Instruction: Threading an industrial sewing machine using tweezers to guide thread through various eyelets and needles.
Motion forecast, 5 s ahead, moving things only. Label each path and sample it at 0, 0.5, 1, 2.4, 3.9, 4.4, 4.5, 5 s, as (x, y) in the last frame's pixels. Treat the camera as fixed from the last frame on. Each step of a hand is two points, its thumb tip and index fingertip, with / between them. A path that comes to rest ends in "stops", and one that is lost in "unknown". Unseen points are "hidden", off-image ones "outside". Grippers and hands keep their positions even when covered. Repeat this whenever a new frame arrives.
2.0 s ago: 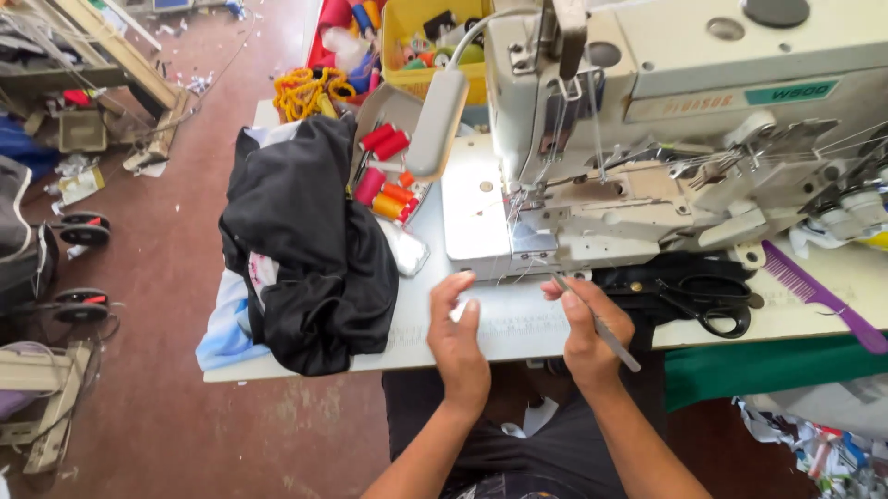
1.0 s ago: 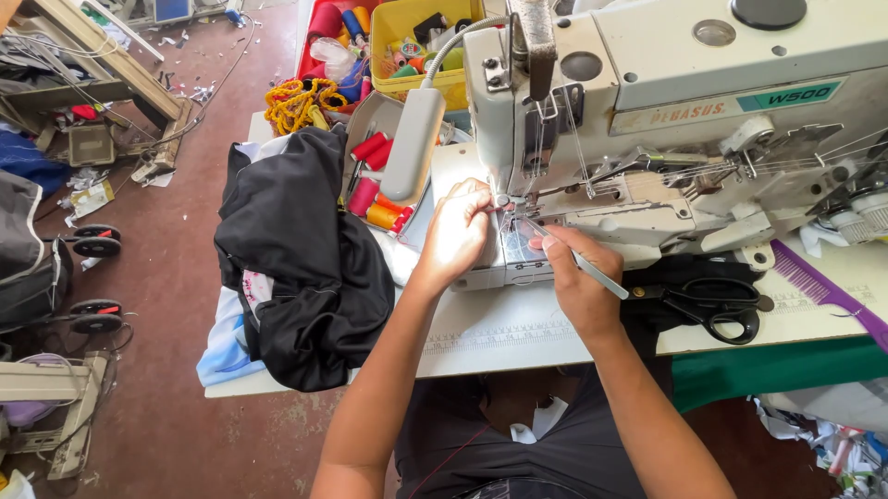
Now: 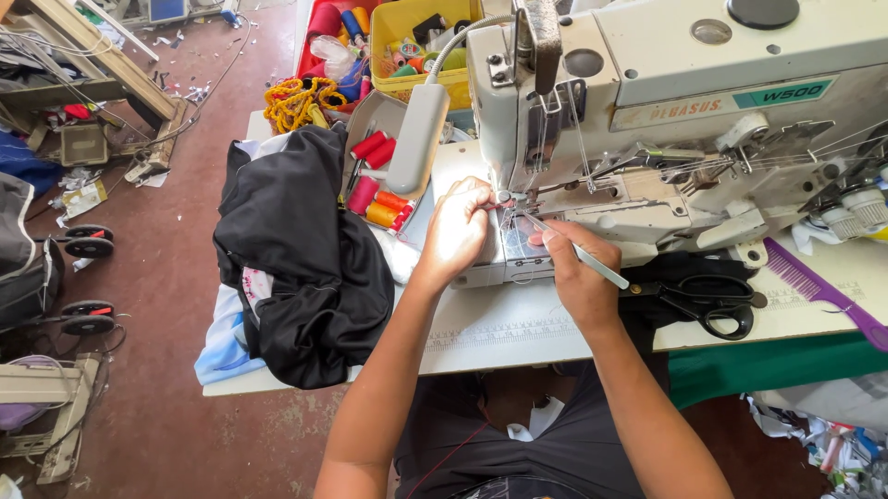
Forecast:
metal tweezers: (580, 254) (579, 253) (576, 255) (584, 246) (687, 345) (546, 310) (561, 326) (646, 316)
white thread: (512, 219) (512, 219) (512, 219) (511, 218) (499, 226) (511, 276) (521, 287) (593, 316)
left hand: (479, 212)/(495, 212) (476, 210)/(498, 213) (479, 210)/(500, 216) (473, 210)/(501, 210) (504, 245)/(492, 244) (513, 343)/(511, 346) (516, 352)/(515, 348) (593, 320)/(592, 312)
right hand: (551, 230)/(536, 231) (550, 231)/(536, 229) (547, 231)/(535, 232) (555, 221)/(538, 226) (679, 322)/(680, 305) (513, 306)/(512, 303) (522, 315)/(521, 318) (604, 309)/(594, 330)

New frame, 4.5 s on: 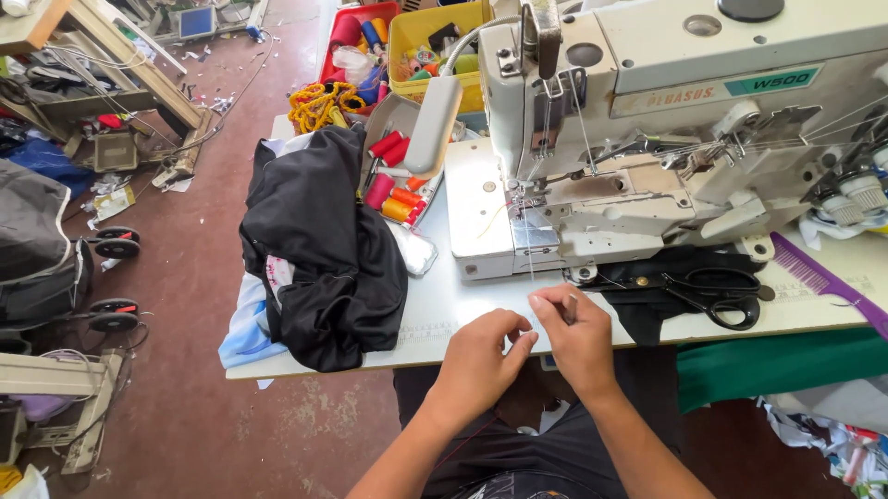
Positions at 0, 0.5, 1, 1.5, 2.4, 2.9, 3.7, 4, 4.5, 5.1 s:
metal tweezers: (570, 308) (654, 298) (734, 327) (576, 379) (591, 367) (572, 323) (608, 304) (592, 247) (583, 246) (583, 245)
white thread: (531, 270) (605, 297) (622, 281) (520, 257) (519, 265) (525, 263) (524, 266) (521, 214) stops
left hand: (527, 331)/(526, 328) (601, 300)/(600, 293) (582, 286)/(582, 284) (503, 272)/(506, 271) (511, 275)/(520, 268) (521, 275)/(529, 267) (487, 281)/(494, 261) (480, 203)/(504, 198) (492, 198)/(507, 207) (491, 198)/(510, 205)
right hand: (532, 298)/(531, 300) (613, 293)/(603, 313) (702, 300)/(681, 313) (555, 377)/(538, 354) (549, 334)/(536, 314) (555, 298)/(551, 293) (580, 274)/(567, 274) (558, 220)/(548, 225) (556, 219)/(545, 217) (554, 218)/(545, 216)

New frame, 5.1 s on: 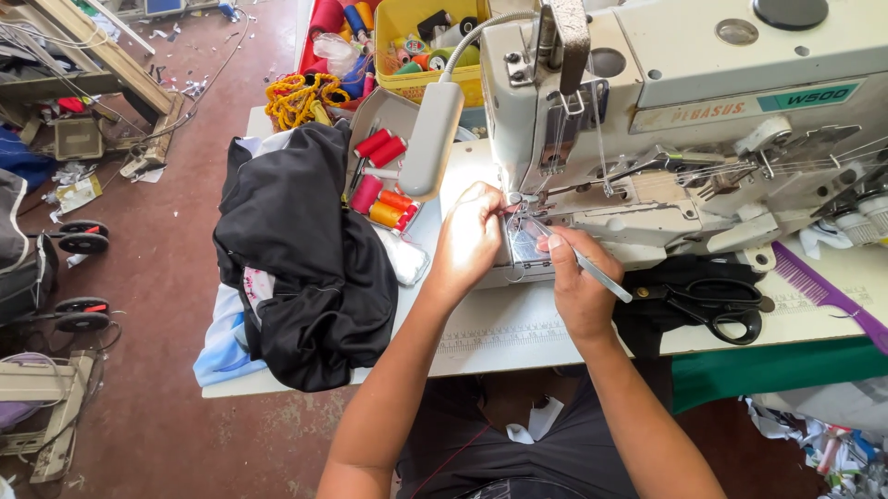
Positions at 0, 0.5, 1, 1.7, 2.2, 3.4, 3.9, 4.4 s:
metal tweezers: (586, 263) (582, 262) (585, 265) (563, 272) (628, 277) (646, 349) (646, 394) (669, 406)
red thread: hidden hidden hidden hidden hidden (489, 230) (504, 208) (460, 189)
left hand: (487, 211)/(507, 219) (488, 209)/(510, 221) (486, 213)/(510, 219) (498, 210)/(514, 209) (496, 206)/(491, 210) (462, 254)/(461, 255) (496, 205)/(491, 214) (397, 171)/(394, 165)
right hand: (555, 235)/(545, 231) (554, 233)/(543, 230) (554, 237)/(545, 233) (536, 246)/(532, 244) (591, 247)/(580, 260) (621, 324)/(615, 309) (617, 370)/(612, 355) (638, 384)/(624, 374)

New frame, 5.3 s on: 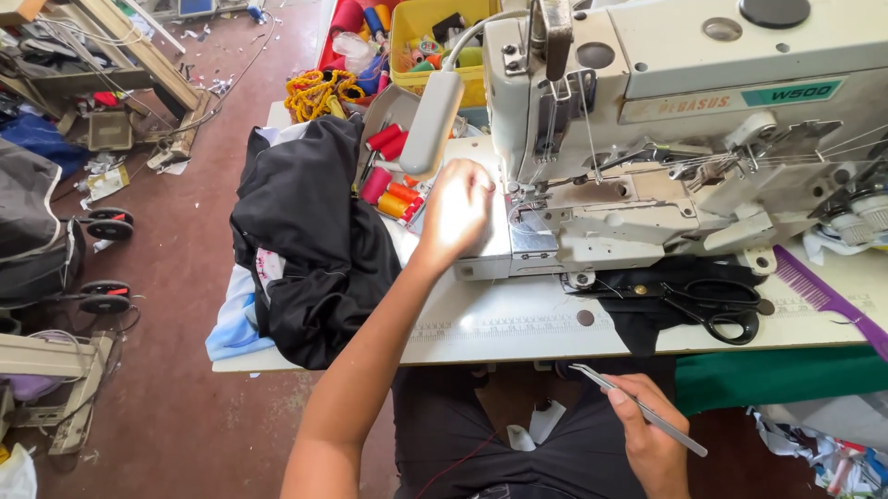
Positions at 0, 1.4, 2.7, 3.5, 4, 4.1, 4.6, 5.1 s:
metal tweezers: (642, 410) (658, 411) (696, 412) (705, 412) (831, 353) (832, 305) (734, 331) (793, 286)
red thread: (499, 194) (442, 179) (466, 190) (501, 198) (489, 196) (494, 196) (489, 193) (414, 169)
left hand: (477, 185)/(482, 193) (350, 129)/(347, 133) (424, 163)/(422, 162) (474, 184)/(462, 188) (470, 182)/(452, 188) (473, 183)/(454, 191) (465, 182)/(451, 189) (326, 146)/(322, 165)
right hand: (615, 392)/(599, 385) (630, 391)/(614, 384) (668, 388)/(652, 380) (678, 389)/(662, 380) (769, 330)/(777, 290) (778, 290)/(794, 241) (699, 307)/(699, 267) (753, 266)/(764, 213)

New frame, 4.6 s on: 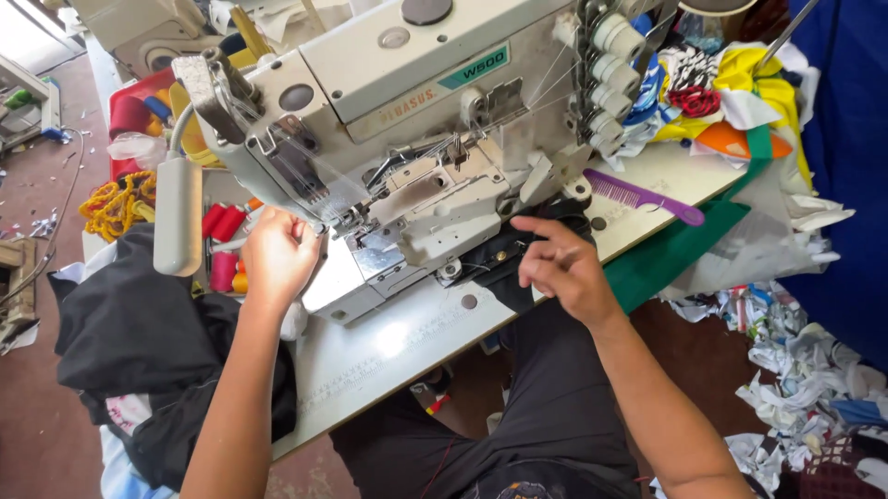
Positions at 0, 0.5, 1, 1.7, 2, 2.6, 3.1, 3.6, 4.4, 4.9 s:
metal tweezers: (566, 261) (588, 206) (605, 206) (585, 231) (579, 205) (588, 197) (579, 202) (547, 260) (577, 212) (557, 250)
red thread: (333, 230) (252, 237) (241, 274) hidden hidden (311, 251) (161, 290) (177, 322) (172, 348) (191, 366)
left hand: (304, 230)/(293, 242) (139, 256)/(144, 277) (157, 288)/(138, 324) unknown
right hand: (533, 254)/(520, 220) (552, 203)/(544, 156) (565, 202)/(546, 178) (540, 227)/(528, 191) (564, 181)/(549, 144) (549, 196)/(541, 174) (562, 181)/(542, 150) (515, 252)/(499, 233) (564, 183)/(555, 142) (517, 250)/(507, 209)

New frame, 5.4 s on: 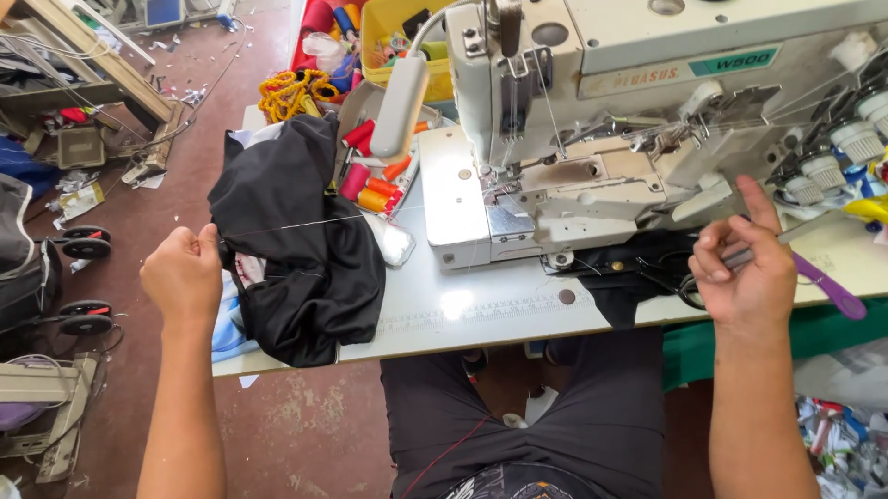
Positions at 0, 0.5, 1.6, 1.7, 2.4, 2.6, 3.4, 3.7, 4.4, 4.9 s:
metal tweezers: (763, 248) (564, 254) (581, 309) (524, 317) (614, 358) (710, 349) outside outside outside outside
white thread: (326, 222) (335, 238) (516, 261) (495, 242) (485, 199) (478, 201) (453, 208) (445, 211) (425, 226) (423, 224)
red thread: (229, 247) hidden hidden hidden hidden hidden hidden (416, 294) stops
left hand: (208, 227)/(192, 266) (230, 238)/(212, 229) (478, 245)/(477, 255) (493, 250)/(487, 270) (482, 228)/(447, 196) (408, 188)/(383, 162) (420, 198)/(411, 224) (416, 212)/(413, 236) (405, 233)/(409, 246) (400, 226)/(404, 240)
right hand: (732, 225)/(743, 178) (552, 250)/(551, 223) (539, 293)/(534, 298) (499, 310)/(493, 311) (615, 374)/(610, 354) (701, 352)/(693, 333) outside outside outside (872, 166)/outside

